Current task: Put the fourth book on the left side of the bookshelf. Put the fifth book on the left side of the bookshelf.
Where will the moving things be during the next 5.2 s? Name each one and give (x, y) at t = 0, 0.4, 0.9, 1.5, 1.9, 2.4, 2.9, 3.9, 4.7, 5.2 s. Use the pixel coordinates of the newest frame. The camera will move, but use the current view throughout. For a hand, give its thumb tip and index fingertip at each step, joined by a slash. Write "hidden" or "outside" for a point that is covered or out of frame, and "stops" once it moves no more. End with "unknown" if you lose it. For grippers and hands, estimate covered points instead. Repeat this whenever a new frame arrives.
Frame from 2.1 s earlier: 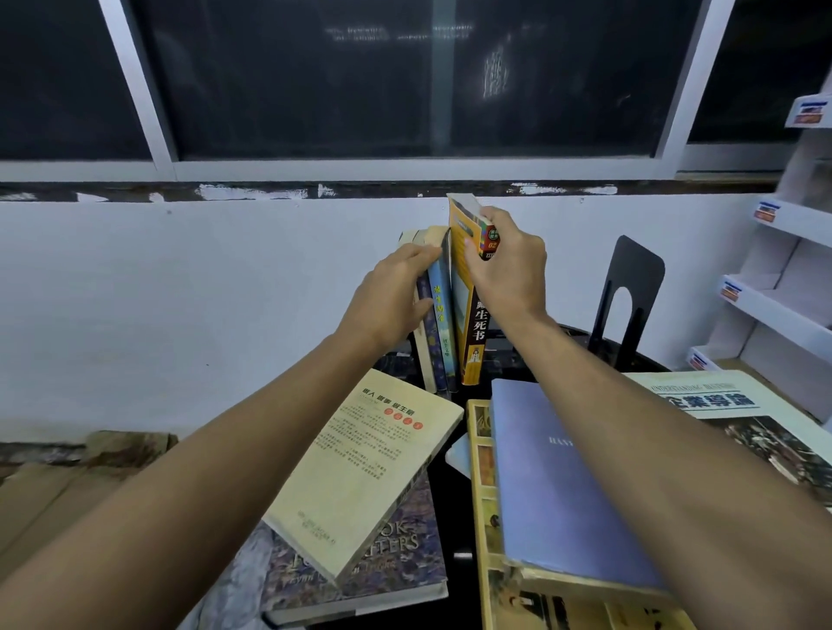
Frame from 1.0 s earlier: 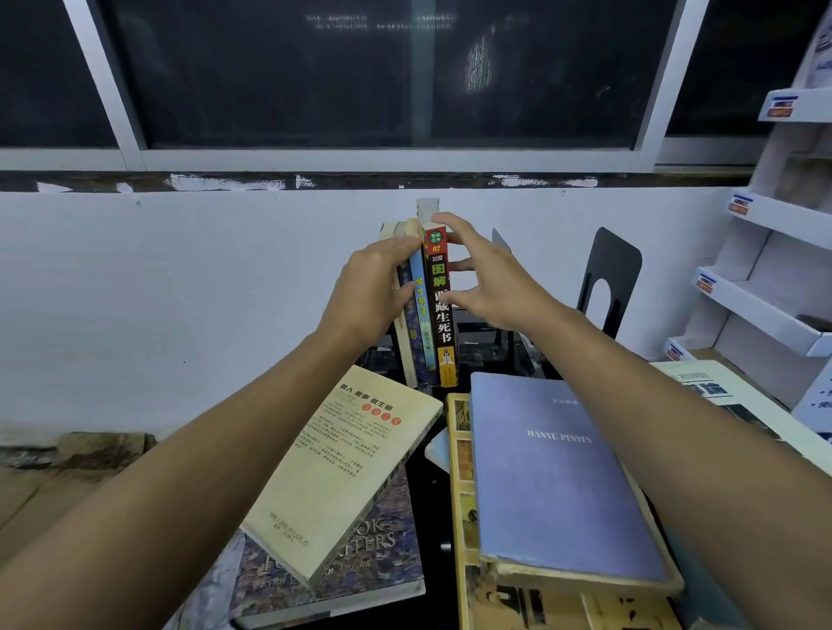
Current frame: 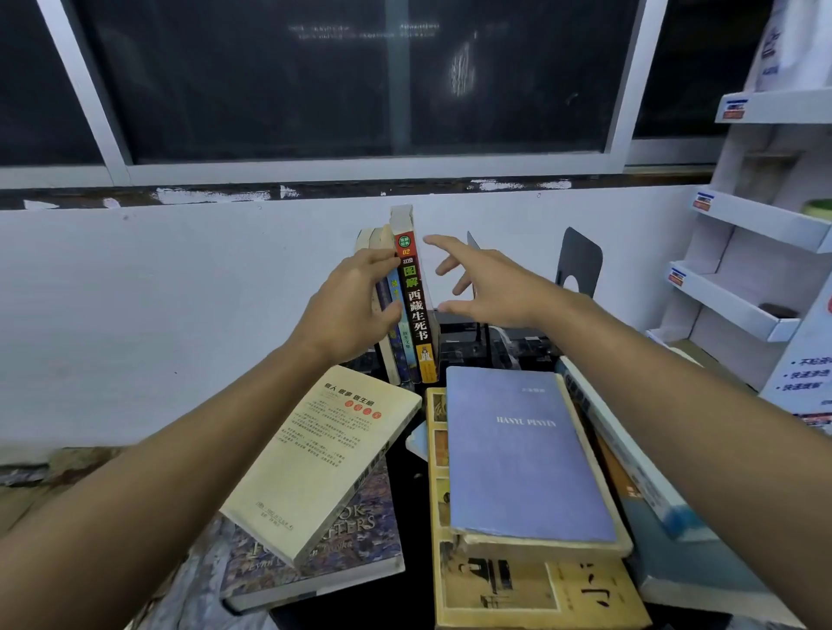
thick lavender dictionary: (526, 455) (526, 455) (520, 455) (520, 453) (523, 451) (524, 384) (512, 370) (531, 404) (574, 396) (574, 393)
left hand: (400, 297)/(398, 251) (447, 373)/(441, 355) (462, 412)/(459, 414) (475, 412)/(467, 434) (477, 412)/(482, 414) (485, 367)/(474, 310) (470, 377)/(445, 299) (481, 408)/(478, 340) (593, 441)/(525, 330) (586, 442)/(528, 337)
right hand: (436, 307)/(426, 230) (536, 361)/(536, 324) (566, 424)/(589, 427) (552, 424)/(587, 439) (556, 421)/(568, 428) (562, 365)/(564, 322) (546, 370)/(572, 306) (512, 397)/(543, 291) (577, 378)/(580, 303) (574, 355)/(589, 292)

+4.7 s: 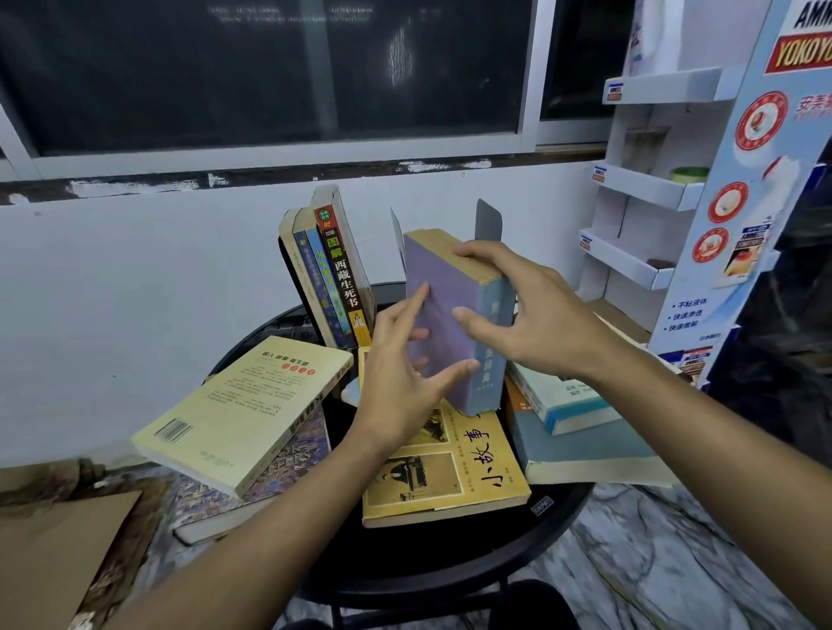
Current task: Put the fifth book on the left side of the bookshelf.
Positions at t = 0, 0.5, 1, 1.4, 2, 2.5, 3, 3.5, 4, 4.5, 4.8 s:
thick lavender dictionary: (455, 322) (459, 321) (426, 288) (374, 252) (350, 253) (348, 259) (348, 264) (348, 266) (346, 268) (343, 269) (323, 263)
left hand: (478, 360)/(424, 279) (475, 363)/(428, 286) (377, 273)/(363, 225) (343, 242)/(331, 189) (333, 240)/(327, 212) (331, 237)/(324, 199) (331, 237)/(322, 199) (332, 238)/(323, 198) (331, 239)/(324, 201) (324, 238)/(314, 198) (295, 255)/(285, 223)
right hand: (457, 308)/(457, 249) (457, 291)/(467, 241) (435, 267)/(442, 220) (392, 228)/(392, 192) (362, 218)/(370, 194) (353, 232)/(365, 209) (353, 243)/(367, 223) (348, 239)/(364, 223) (362, 265)/(354, 230) (364, 262)/(350, 230) (369, 272)/(357, 246)

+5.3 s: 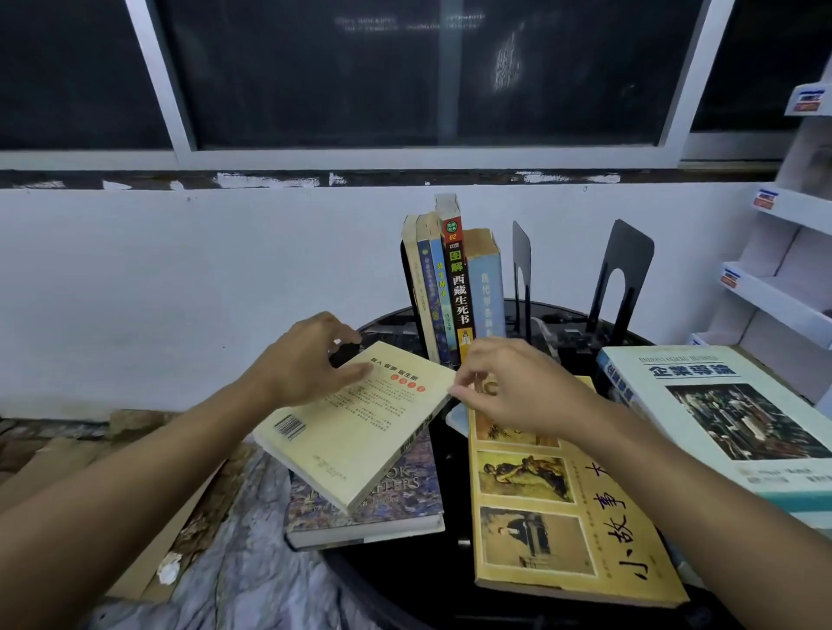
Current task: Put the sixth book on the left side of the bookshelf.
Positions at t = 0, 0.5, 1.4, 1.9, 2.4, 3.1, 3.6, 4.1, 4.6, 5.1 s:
cream paperback book: (360, 422) (362, 422) (376, 421) (375, 418) (373, 394) (412, 338) (518, 337) (650, 329) (627, 301) (573, 269)
left hand: (373, 364)/(361, 338) (353, 389)/(339, 389) (346, 377)/(326, 380) (346, 375)/(344, 375) (342, 351)/(334, 323) (366, 294)/(361, 255) (442, 288)/(438, 238) (497, 295)/(502, 246) (493, 300)/(491, 248) (489, 300)/(483, 249)
right hand: (450, 386)/(454, 389) (429, 408)/(446, 413) (416, 364)/(435, 377) (412, 369)/(431, 376) (410, 339)/(433, 321) (442, 305)/(449, 225) (529, 289)/(539, 213) (619, 266)/(634, 201) (594, 244)/(615, 185) (547, 225)/(566, 169)

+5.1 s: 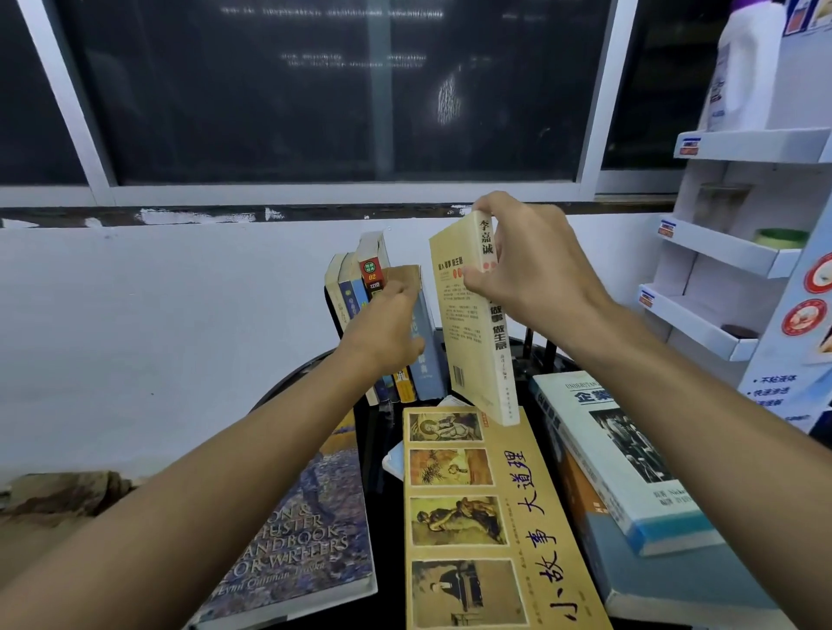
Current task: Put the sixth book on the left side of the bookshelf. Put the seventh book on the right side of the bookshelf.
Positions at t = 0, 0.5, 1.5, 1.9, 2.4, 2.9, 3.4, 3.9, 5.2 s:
cream paperback book: (474, 318) (453, 313) (440, 323) (439, 326) (437, 325) (438, 325) (442, 315) stops
white and teal business textbook: (624, 455) (624, 455) (624, 455) (624, 455) (624, 455) (624, 455) (624, 455) (624, 455) (722, 462)
left hand: (421, 337)/(413, 286) (424, 339)/(413, 278) (429, 343)/(412, 280) (424, 343)/(413, 279) (423, 342)/(412, 279) (424, 342)/(412, 279) (430, 342)/(415, 285) (519, 382)/(495, 346) (607, 411)/(567, 412)
right hand: (463, 267)/(475, 214) (446, 270)/(458, 226) (435, 307)/(445, 268) (444, 338)/(437, 270) (445, 333)/(429, 267) (443, 333)/(429, 264) (458, 335)/(448, 283) (567, 366)/(566, 343) (696, 439)/(714, 443)

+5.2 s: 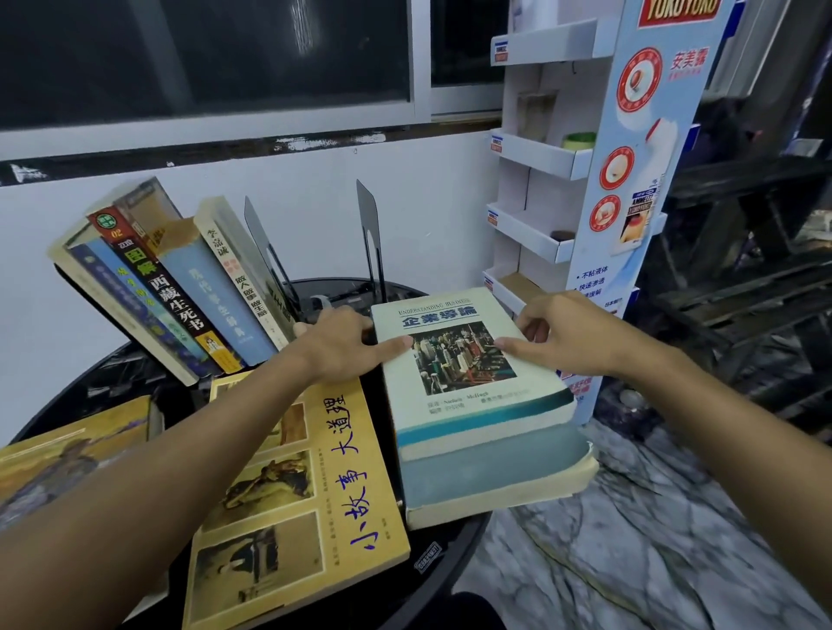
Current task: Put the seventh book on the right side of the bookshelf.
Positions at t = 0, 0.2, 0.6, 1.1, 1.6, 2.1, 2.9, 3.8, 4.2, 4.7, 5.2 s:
white and teal business textbook: (465, 364) (454, 362) (454, 359) (454, 352) (443, 303) (424, 271) (403, 297) (433, 295) (441, 287) (350, 264) (283, 253)
left hand: (417, 334)/(396, 343) (412, 331)/(398, 345) (401, 323)/(390, 328) (406, 326)/(397, 315) (376, 284)/(362, 220) (366, 274)/(337, 185) (380, 327)/(376, 248) (456, 382)/(441, 280) (454, 380)/(438, 276) (348, 315)/(327, 234) (249, 265)/(210, 183)
right hand: (497, 341)/(517, 341) (504, 346)/(520, 348) (501, 313)/(502, 324) (495, 312)/(489, 296) (502, 258)/(504, 217) (492, 236)/(509, 181) (371, 261)/(394, 159) (430, 212)/(449, 160) (441, 194)/(449, 146) (370, 170)/(373, 126) (293, 161)/(297, 127)

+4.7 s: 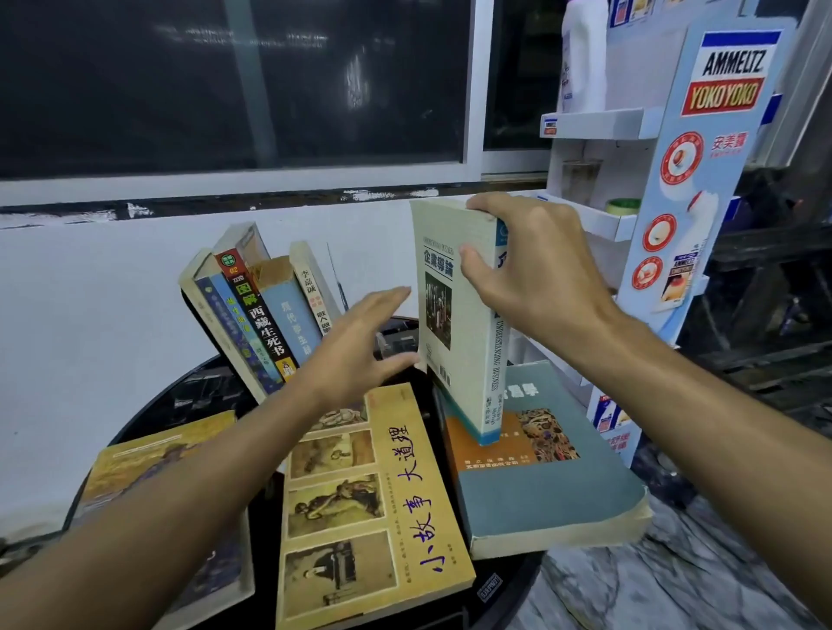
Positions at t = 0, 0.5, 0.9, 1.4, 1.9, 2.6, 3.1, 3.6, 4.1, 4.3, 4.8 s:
white and teal business textbook: (462, 316) (404, 303) (384, 291) (367, 292) (360, 297) (350, 300) stops
left hand: (421, 354)/(407, 282) (334, 303)/(310, 233) (320, 308)/(301, 267) (313, 302)/(300, 278) (312, 302)/(302, 275) (316, 303)/(306, 274) (316, 302)/(305, 274) (317, 305)/(306, 276) (311, 321)/(296, 270) (314, 356)/(295, 309) (305, 440)/(292, 417)
right hand: (466, 238)/(470, 204) (399, 225)/(402, 199) (378, 227)/(382, 209) (368, 244)/(373, 222) (357, 251)/(362, 225) (332, 297)/(328, 232) (348, 304)/(325, 235) (352, 301)/(328, 233) (364, 320)/(364, 249) (379, 346)/(383, 301) (404, 413)/(414, 394)

